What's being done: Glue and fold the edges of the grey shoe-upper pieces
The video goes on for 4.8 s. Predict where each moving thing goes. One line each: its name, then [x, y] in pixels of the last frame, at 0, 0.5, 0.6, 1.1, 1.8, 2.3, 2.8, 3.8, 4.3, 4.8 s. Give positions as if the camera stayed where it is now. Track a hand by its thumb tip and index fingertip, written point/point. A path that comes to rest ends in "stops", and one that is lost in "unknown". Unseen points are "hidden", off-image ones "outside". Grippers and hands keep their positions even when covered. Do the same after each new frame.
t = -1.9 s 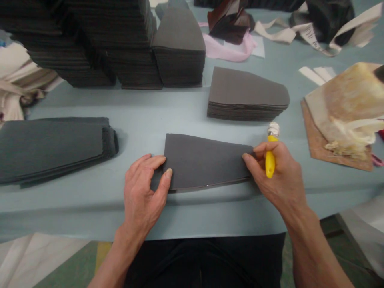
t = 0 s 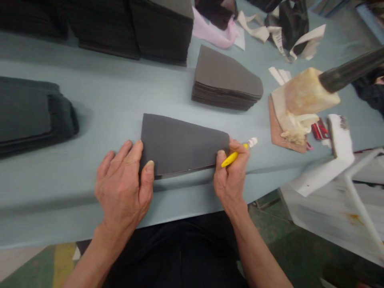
yellow-handled glue brush: [239, 152] [255, 152] [256, 153] [252, 154] [250, 151] [250, 151] [262, 149] [237, 132] [233, 132] [234, 132]
left hand: [149, 166]/[144, 138] [185, 180]/[152, 114] [193, 183]/[170, 116] [202, 177]/[198, 117] [189, 161]/[202, 121] [189, 162]/[203, 123] [188, 164]/[202, 123] [192, 163]/[202, 125] [199, 167]/[201, 117] [150, 169]/[142, 135]
right hand: [219, 153]/[226, 146] [232, 153]/[240, 145] [233, 155]/[240, 147] [226, 162]/[238, 152] [219, 159]/[236, 150] [217, 160]/[234, 150] [220, 160]/[237, 152] [214, 151]/[212, 145] [206, 152]/[210, 147] [206, 152]/[211, 147]

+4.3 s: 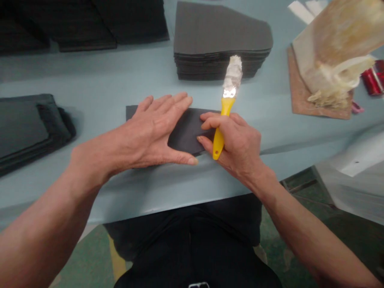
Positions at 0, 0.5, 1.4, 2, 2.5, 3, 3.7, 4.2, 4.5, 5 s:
yellow-handled glue brush: [226, 108] [226, 109] [226, 107] [226, 108] [222, 112] [217, 117] [381, 8] outside outside outside
left hand: [191, 155]/[188, 98] [139, 162]/[127, 129] [143, 165]/[134, 149] [145, 171]/[133, 150] [146, 142]/[146, 142] [168, 136]/[178, 136] [165, 138]/[180, 135] [164, 100]/[182, 86] [208, 34]/[216, 33] [206, 42]/[208, 56]
right hand: [199, 138]/[201, 131] [199, 138]/[202, 130] [198, 137]/[202, 132] [197, 137]/[202, 129] [198, 135]/[201, 129] [202, 130]/[199, 126] unknown

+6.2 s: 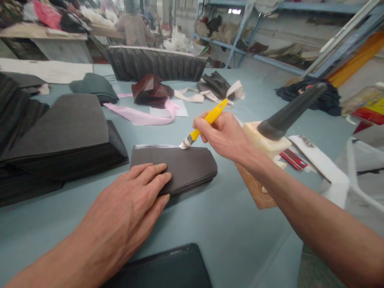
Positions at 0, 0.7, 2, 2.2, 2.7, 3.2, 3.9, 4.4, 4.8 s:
yellow-handled glue brush: [203, 125] [224, 123] [178, 122] [190, 122] [214, 137] [163, 178] [197, 171] [224, 153] [242, 146]
left hand: [169, 195]/[173, 179] [166, 195]/[173, 179] [164, 198]/[173, 180] [165, 199]/[173, 180] [152, 169]/[167, 165] [151, 169]/[168, 166] [153, 169]/[168, 165] [150, 163]/[159, 161] unknown
right hand: [194, 121]/[203, 137] [214, 121]/[223, 135] [169, 118]/[178, 136] [182, 118]/[188, 134] [197, 126]/[193, 145] [137, 172]/[146, 191] [162, 170]/[184, 179] [206, 145]/[212, 164] [230, 139]/[232, 154]

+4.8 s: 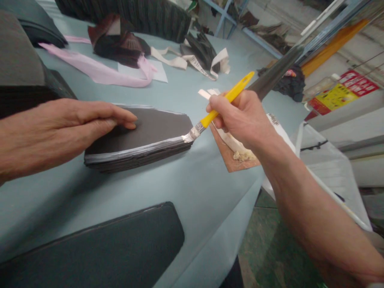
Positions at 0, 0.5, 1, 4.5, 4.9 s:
yellow-handled glue brush: [218, 108] [196, 110] [222, 109] [238, 111] [245, 127]
right hand: [207, 101]/[209, 116] [172, 95]/[178, 123] [207, 104]/[208, 119] [228, 97]/[224, 117] [232, 116]/[226, 129]

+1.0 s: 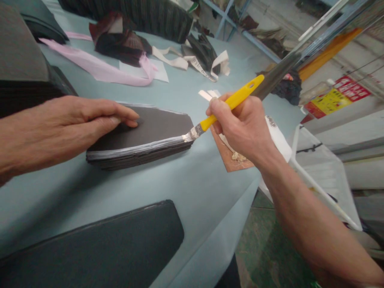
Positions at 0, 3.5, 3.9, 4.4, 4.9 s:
yellow-handled glue brush: [223, 110] [239, 112] [245, 128] [246, 156] [243, 167]
left hand: [117, 122]/[129, 123] [123, 124]/[131, 122] [130, 137]/[138, 128] [137, 155]/[139, 136] [138, 153]/[133, 133]
right hand: [208, 104]/[209, 119] [229, 99]/[225, 118] [233, 117]/[226, 129] [236, 145]/[228, 155] [236, 154]/[227, 164]

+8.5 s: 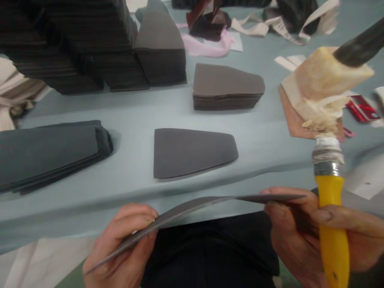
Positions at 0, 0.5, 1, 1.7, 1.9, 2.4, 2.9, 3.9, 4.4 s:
yellow-handled glue brush: hidden hidden hidden [261, 131] [258, 130] [258, 129] [254, 132] [253, 134] [251, 134]
grey shoe-upper piece: [207, 201] [198, 183] [190, 168] [198, 144] [198, 142] [200, 143] [198, 145] stops

